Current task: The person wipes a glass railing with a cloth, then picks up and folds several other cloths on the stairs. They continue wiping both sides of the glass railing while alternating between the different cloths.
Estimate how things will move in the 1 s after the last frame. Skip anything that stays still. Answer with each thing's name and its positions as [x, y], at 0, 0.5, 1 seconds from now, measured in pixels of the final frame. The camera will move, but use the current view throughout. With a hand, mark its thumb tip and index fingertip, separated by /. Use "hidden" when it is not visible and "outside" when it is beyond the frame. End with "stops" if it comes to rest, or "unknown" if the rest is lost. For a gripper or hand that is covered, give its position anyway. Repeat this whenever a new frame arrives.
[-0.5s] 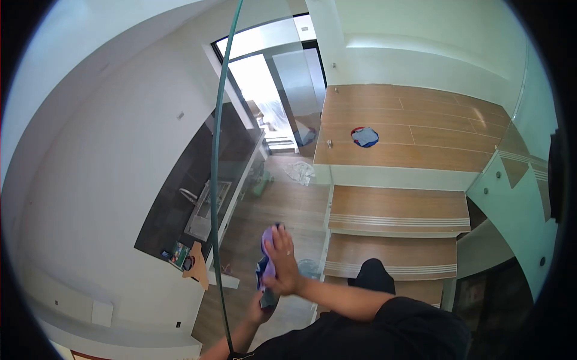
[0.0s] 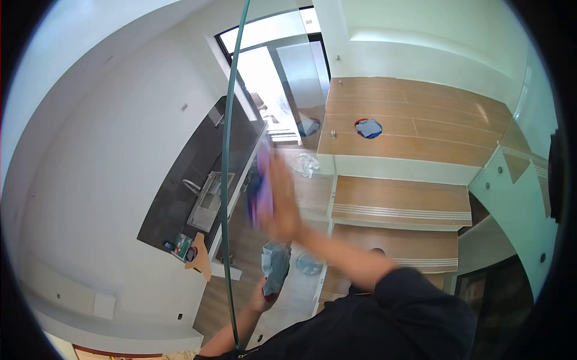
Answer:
purple and dark blue cloth bundle: [261, 184] [271, 22] [277, 264]
grey, blue and red cloth bundle: [275, 267] [279, 261] [266, 53]
left hand: [261, 274]/[277, 268] [268, 273]/[278, 267] [256, 74]/[246, 34]
right hand: [257, 206]/[265, 161] [269, 27]/[278, 14] [278, 277]/[275, 254]

